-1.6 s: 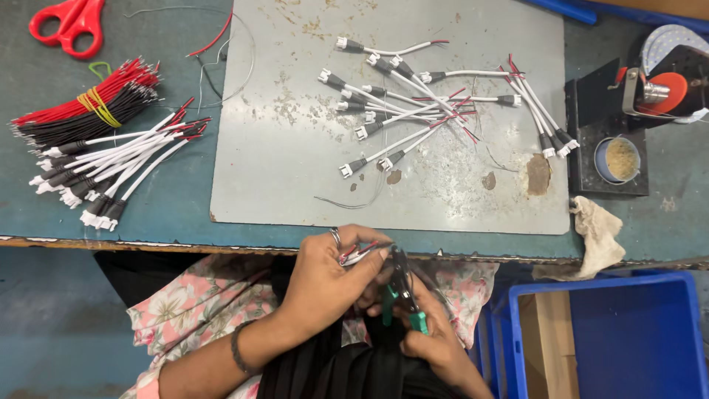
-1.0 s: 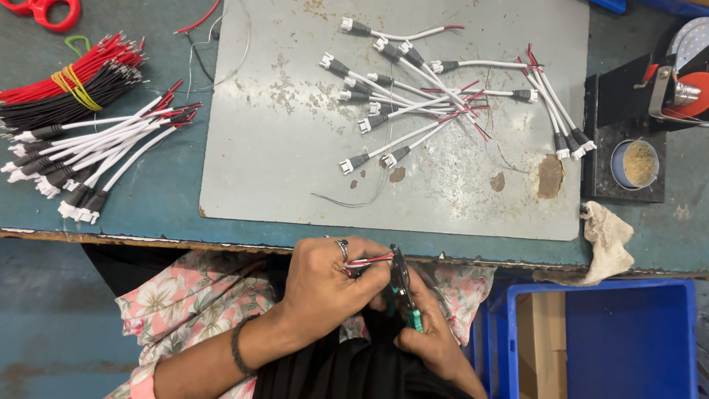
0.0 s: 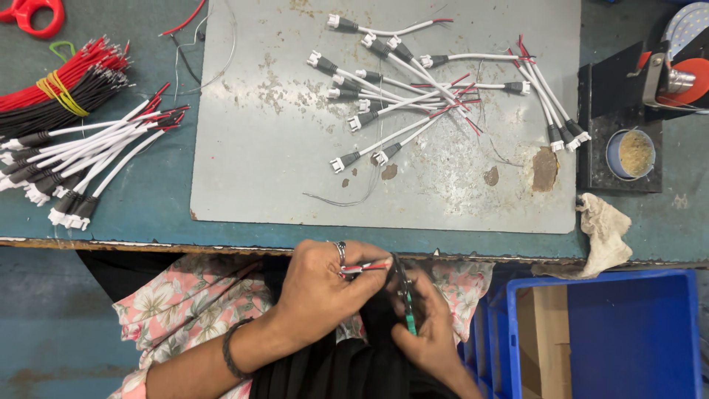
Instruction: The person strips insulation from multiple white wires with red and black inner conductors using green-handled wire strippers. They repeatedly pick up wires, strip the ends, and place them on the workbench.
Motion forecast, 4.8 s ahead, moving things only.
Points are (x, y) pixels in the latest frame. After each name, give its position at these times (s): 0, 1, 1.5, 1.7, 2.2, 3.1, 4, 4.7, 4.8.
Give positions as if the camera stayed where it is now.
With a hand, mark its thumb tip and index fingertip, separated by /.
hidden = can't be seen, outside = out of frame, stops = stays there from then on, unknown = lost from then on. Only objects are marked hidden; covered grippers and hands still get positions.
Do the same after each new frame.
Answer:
green-handled wire strippers: (404, 293) (531, 289) (470, 258) (451, 250) (442, 250) (438, 258) stops
bunch of white connector wires: (357, 269) (363, 227) (422, 170) (419, 200) (398, 225) (400, 227) (412, 242) (408, 237) (407, 237)
left hand: (381, 271)/(386, 257) (376, 236)/(371, 226) (450, 167)/(461, 153) (453, 208)/(457, 191) (442, 220)/(436, 220) (438, 215)/(430, 208) (450, 235)/(442, 232) (442, 233)/(438, 224) (440, 231)/(435, 223)
right hand: (401, 331)/(397, 291) (493, 329)/(511, 263) (453, 308)/(453, 235) (443, 310)/(429, 229) (437, 309)/(419, 226) (432, 320)/(416, 236) (425, 315)/(417, 230) (423, 306)/(414, 241) (425, 306)/(416, 243)

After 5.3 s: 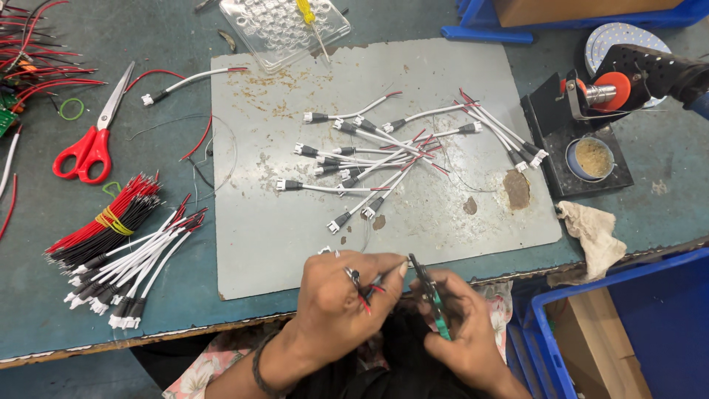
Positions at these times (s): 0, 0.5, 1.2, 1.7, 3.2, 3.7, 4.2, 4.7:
green-handled wire strippers: (430, 295) (575, 255) (437, 271) (418, 267) (395, 264) (396, 260) (605, 231) (398, 268)
bunch of white connector wires: (366, 288) (329, 273) (358, 225) (346, 215) (342, 234) (342, 236) (239, 275) (327, 253)
white connector wire: hidden hidden hidden (360, 193) (295, 206) stops
left hand: (398, 275)/(398, 266) (357, 260)/(354, 257) (378, 220)/(379, 212) (369, 209)/(369, 201) (368, 227)/(366, 225) (367, 232)/(365, 233) (290, 218)/(286, 234) (348, 242)/(348, 233)
right hand: (427, 339)/(417, 290) (551, 300)/(560, 254) (438, 317)/(415, 259) (425, 320)/(392, 260) (402, 315)/(374, 242) (398, 306)/(377, 258) (568, 220)/(573, 190) (411, 320)/(375, 268)

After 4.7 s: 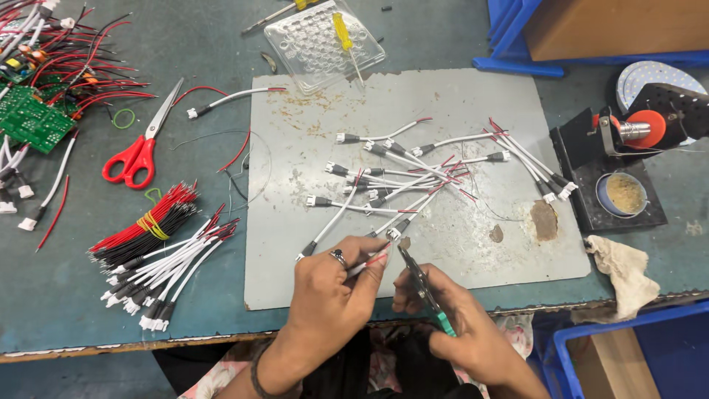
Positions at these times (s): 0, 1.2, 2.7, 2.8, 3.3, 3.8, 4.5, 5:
green-handled wire strippers: (423, 288) (421, 287) (468, 292) (633, 265) (463, 282) (420, 283) stops
bunch of white connector wires: (359, 266) (357, 260) (357, 275) (298, 283) (358, 249) (360, 256) stops
left hand: (380, 257)/(380, 249) (379, 256)/(375, 246) (392, 258)/(387, 253) (346, 245)/(346, 245) (376, 245)/(380, 250) (385, 251)/(380, 251) (389, 260)/(390, 249) (389, 258)/(386, 251)
right hand: (435, 341)/(401, 287) (432, 340)/(397, 287) (516, 264)/(518, 232) (631, 261)/(643, 226) (468, 330)/(441, 266) (433, 339)/(394, 279) (434, 342)/(395, 272) (426, 338)/(397, 287)

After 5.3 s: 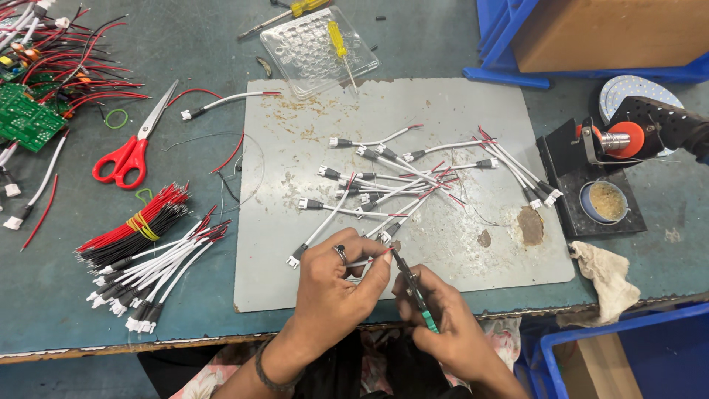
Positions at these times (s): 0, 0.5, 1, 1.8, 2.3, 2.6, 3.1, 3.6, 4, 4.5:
green-handled wire strippers: (413, 290) (517, 286) (416, 294) (416, 295) (644, 290) (600, 265) (542, 246) (551, 239) (554, 241) (556, 248)
bunch of white connector wires: (359, 264) (341, 268) (350, 283) (330, 275) (305, 299) (342, 285) (357, 150) (390, 164) stops
left hand: (380, 261)/(379, 257) (368, 255)/(367, 251) (378, 271)/(382, 256) (384, 274)/(382, 264) (342, 257)/(343, 257) (371, 275)/(370, 272) (436, 185)/(429, 175) (518, 380)/(532, 354) (492, 383)/(493, 356) (487, 394)/(484, 371)
right hand: (420, 336)/(401, 298) (521, 293)/(495, 253) (426, 344)/(392, 292) (423, 337)/(401, 289) (606, 282)/(617, 254) (571, 306)/(589, 247) (545, 264)/(525, 224) (575, 258)/(525, 222) (583, 257)/(535, 221) (571, 260)/(527, 226)

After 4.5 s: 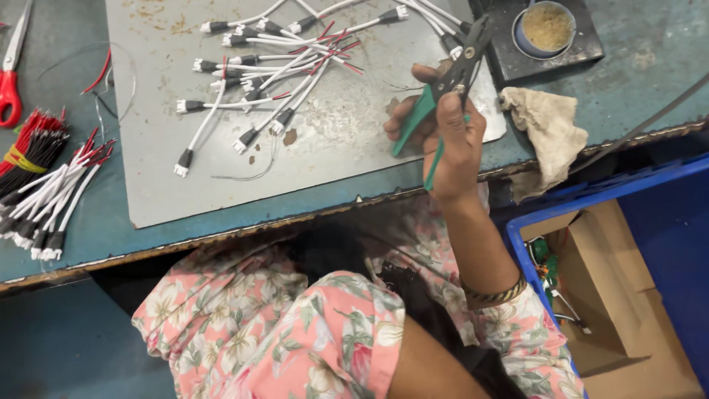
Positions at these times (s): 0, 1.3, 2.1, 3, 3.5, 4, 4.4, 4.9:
green-handled wire strippers: (446, 89) (488, 107) hidden (377, 223) (375, 214) (374, 220) (373, 222) (367, 234)
bunch of white connector wires: (39, 191) (72, 226) (46, 160) (272, 235) (293, 248) (290, 246) (287, 248) (268, 251)
left hand: (419, 263)/(416, 244) (85, 224)/(59, 215) (44, 169)/(59, 163) (301, 231)/(299, 242) (320, 244)/(314, 248) (323, 238)/(328, 239) (321, 238)/(325, 239) (301, 241)/(306, 235)
right hand: (454, 96)/(421, 72) (471, 66)/(481, 72) unknown

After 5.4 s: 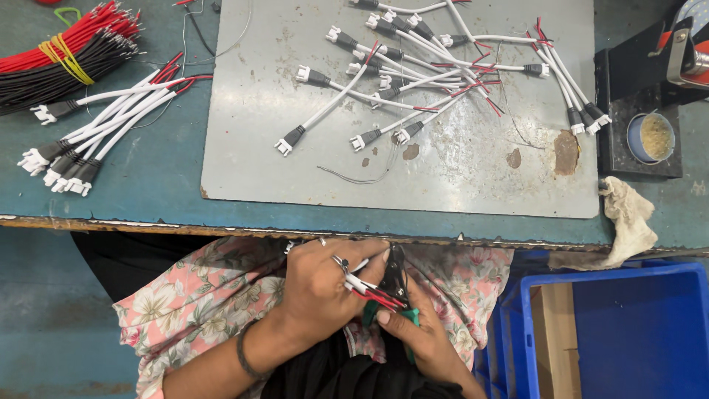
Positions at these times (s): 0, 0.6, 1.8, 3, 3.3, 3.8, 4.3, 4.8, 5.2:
green-handled wire strippers: (395, 288) (399, 289) (472, 288) (415, 295) (413, 295) (413, 297) stops
bunch of white connector wires: (357, 282) (361, 285) (365, 254) (365, 263) (365, 268) (372, 279) stops
left hand: (384, 257)/(380, 245) (384, 261)/(378, 254) (394, 260)/(395, 262) (404, 264)/(405, 268) (402, 266)/(399, 263) (406, 271)/(397, 263) stops
right hand: (383, 316)/(381, 268) (381, 312)/(382, 266) (459, 333)/(447, 273) (413, 339)/(391, 284) (409, 333)/(393, 282) (402, 328)/(393, 281) (401, 330)/(392, 283) (401, 331)/(392, 283) (403, 332)/(395, 290)

